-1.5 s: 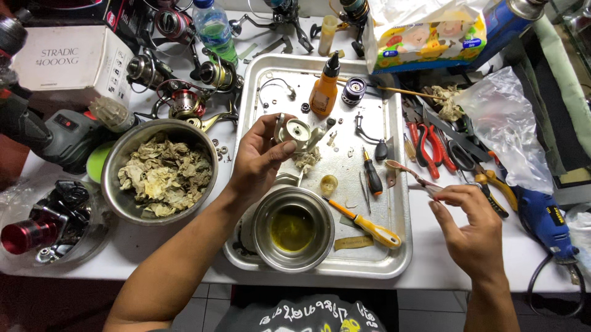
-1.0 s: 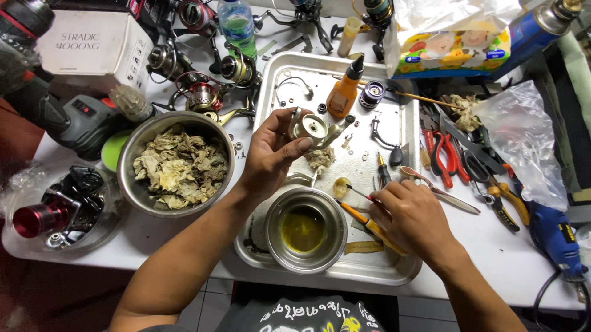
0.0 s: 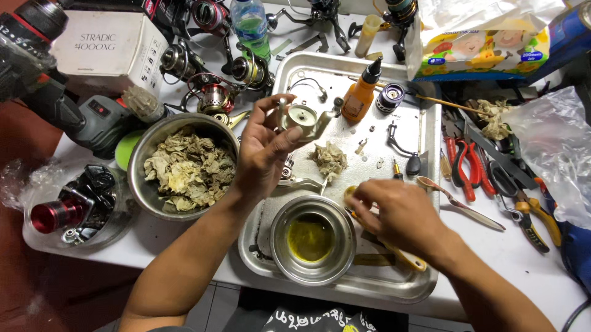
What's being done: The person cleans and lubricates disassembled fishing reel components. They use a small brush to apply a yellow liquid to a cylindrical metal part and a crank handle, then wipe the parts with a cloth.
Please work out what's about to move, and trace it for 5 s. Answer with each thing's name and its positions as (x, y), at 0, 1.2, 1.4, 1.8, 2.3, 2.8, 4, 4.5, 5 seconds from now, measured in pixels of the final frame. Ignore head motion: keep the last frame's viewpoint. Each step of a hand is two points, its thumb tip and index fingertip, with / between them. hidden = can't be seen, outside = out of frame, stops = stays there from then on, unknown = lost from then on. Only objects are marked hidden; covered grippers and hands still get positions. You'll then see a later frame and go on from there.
silver reel rotor: (302, 118) (330, 148) (311, 130) (290, 113) (259, 103) (245, 107) (320, 126) stops
curved wire bail arm: (308, 81) (308, 81) (308, 81) (308, 81) (308, 81) (293, 94) (434, 141) (421, 129) (413, 141)
left hand: (296, 130)/(287, 98) (327, 164)/(319, 123) (314, 149)/(295, 107) (295, 131)/(277, 106) (267, 115)/(247, 93) (262, 119)/(234, 96) (326, 139)/(324, 109) (328, 139)/(326, 104) (411, 211)/(401, 174)
right hand: (352, 204)/(356, 202) (362, 170)/(366, 121) (371, 156)/(382, 112) (387, 134)/(389, 134) (362, 134)/(358, 122) (312, 81)/(315, 83) (420, 138)/(420, 143) (394, 138)/(393, 142) (383, 143)/(384, 150)

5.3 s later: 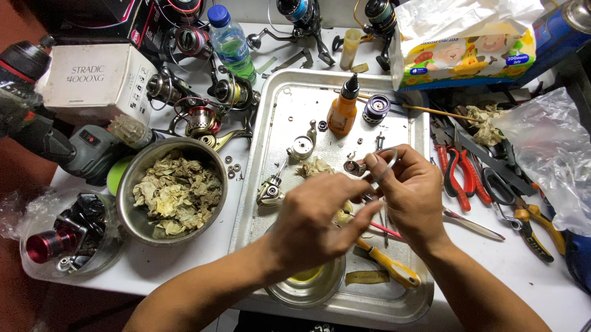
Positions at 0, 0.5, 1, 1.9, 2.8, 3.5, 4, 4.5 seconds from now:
curved wire bail arm: (387, 161) (334, 173) (306, 189) (316, 218) (318, 215) (282, 183) (276, 173) (265, 170)
left hand: (379, 207)/(372, 193) (315, 172)/(323, 133) (320, 218)/(321, 222) (302, 240)/(303, 237) (303, 230)/(305, 226) (277, 196)/(281, 205) (268, 180)/(276, 198) (257, 182)/(268, 203)
right hand: (370, 159)/(374, 164) (345, 211)/(350, 205) (327, 225)/(328, 209) (334, 244)/(335, 215) (328, 250)/(335, 225) (407, 179)/(390, 191) (353, 139)/(371, 106) (345, 121)/(353, 97)

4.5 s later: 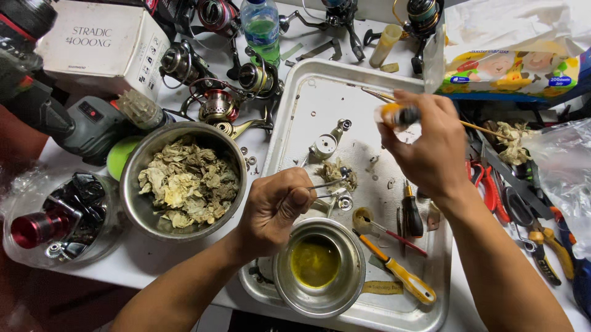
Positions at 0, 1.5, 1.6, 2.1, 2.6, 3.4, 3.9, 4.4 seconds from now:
curved wire bail arm: (330, 184) (337, 192) (337, 192) (338, 192) (338, 197) (333, 193) (333, 193) (327, 181)
orange oil bottle with black nozzle: (395, 115) (403, 159) (403, 159) (411, 156) (406, 156) (402, 159) (405, 158) (405, 124)
left hand: (303, 191)/(307, 213) (317, 203)/(315, 209) (318, 202)/(316, 211) (318, 203)/(314, 209) (320, 208)/(316, 212) (316, 203)/(312, 207) (315, 204)/(312, 208) (312, 192)/(306, 203)
right hand: (382, 126)/(396, 101) (396, 156)/(390, 145) (396, 157)/(389, 145) (409, 158)/(403, 139) (402, 153)/(395, 139) (398, 158)/(391, 143) (402, 155)/(393, 143) (384, 139)/(401, 111)

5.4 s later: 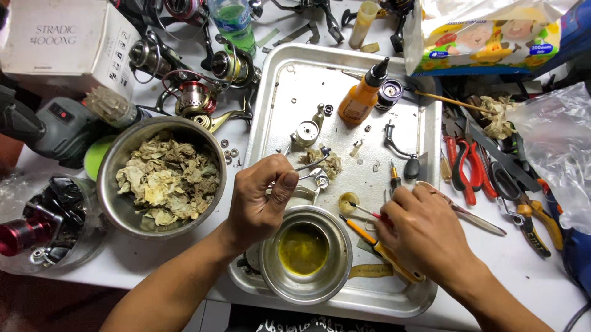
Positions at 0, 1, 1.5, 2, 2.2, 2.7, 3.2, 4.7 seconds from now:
curved wire bail arm: (312, 165) (317, 200) (315, 189) (316, 190) (316, 191) (317, 193) (320, 204) (315, 190)
small red-handled brush: (380, 218) (383, 168) (358, 172) (358, 171) (359, 171) (359, 175) (359, 167) (351, 188)
left hand: (294, 176)/(289, 191) (297, 212)/(293, 212) (291, 199)/(293, 204) (292, 201)/(294, 205) (292, 201)/(294, 205) (295, 204)/(294, 206) (298, 212)/(294, 212) (288, 199)/(292, 208)
right hand: (373, 219)/(392, 219) (379, 180)/(365, 181) (354, 182)/(345, 177) (354, 185)/(344, 180) (355, 184)/(346, 182) (356, 189)/(346, 186) (357, 183)/(345, 190) (354, 200)/(340, 198)

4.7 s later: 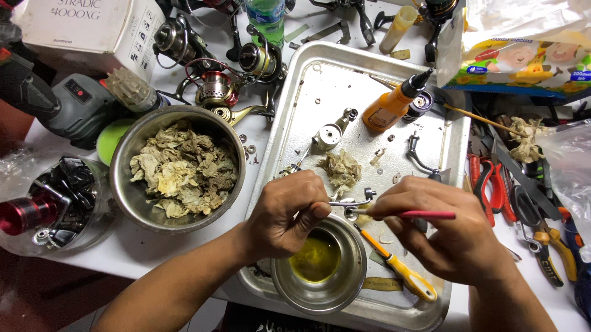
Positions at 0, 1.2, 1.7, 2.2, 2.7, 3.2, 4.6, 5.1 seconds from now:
curved wire bail arm: (350, 203) (351, 202) (350, 202) (351, 202) (351, 200) (350, 200) (351, 200) (339, 178)
small red-handled brush: (408, 213) (402, 214) (401, 207) (402, 209) (402, 213) (402, 214) (408, 201) (434, 203)
left hand: (323, 211)/(320, 218) (326, 210)/(319, 217) (326, 208)/(321, 217) (325, 207)/(320, 215) (327, 205)/(319, 214) (326, 204)/(318, 213) (327, 208)/(319, 214) (314, 185)/(311, 199)
right hand: (391, 218)/(374, 213) (389, 219)/(370, 209) (381, 218)/(373, 210) (385, 215)/(379, 212) (383, 218)/(370, 214) (383, 218)/(376, 215) (384, 209)/(385, 203) (418, 210)/(414, 202)

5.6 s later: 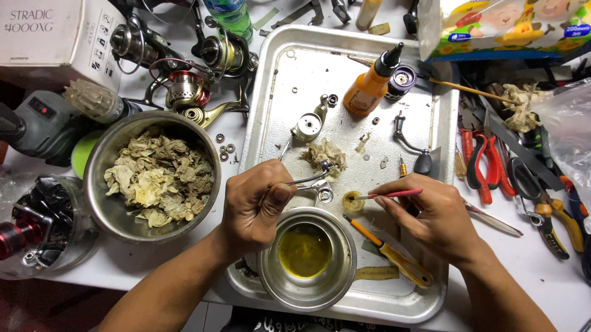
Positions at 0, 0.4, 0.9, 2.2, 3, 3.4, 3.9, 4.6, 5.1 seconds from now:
curved wire bail arm: (310, 179) (311, 184) (310, 184) (312, 183) (318, 204) (325, 206) (321, 201) (317, 200) (316, 196)
small red-handled brush: (388, 195) (389, 205) (389, 216) (392, 219) (398, 183) (395, 182) (384, 197) (382, 181) (393, 192)
left hand: (288, 186)/(294, 199) (286, 189)/(295, 201) (286, 192)/(288, 202) (288, 192)/(290, 202) (292, 215)/(293, 220) (298, 218)/(299, 220) (293, 210)/(293, 217) (288, 212)/(293, 217) (291, 209)/(288, 221)
right hand: (378, 197)/(373, 191) (377, 204)/(382, 203) (379, 221)/(376, 213) (383, 227)/(374, 218) (378, 189)/(370, 196) (371, 190)/(363, 193) (366, 205)/(357, 200) (364, 182)/(362, 190) (375, 192)/(368, 194)

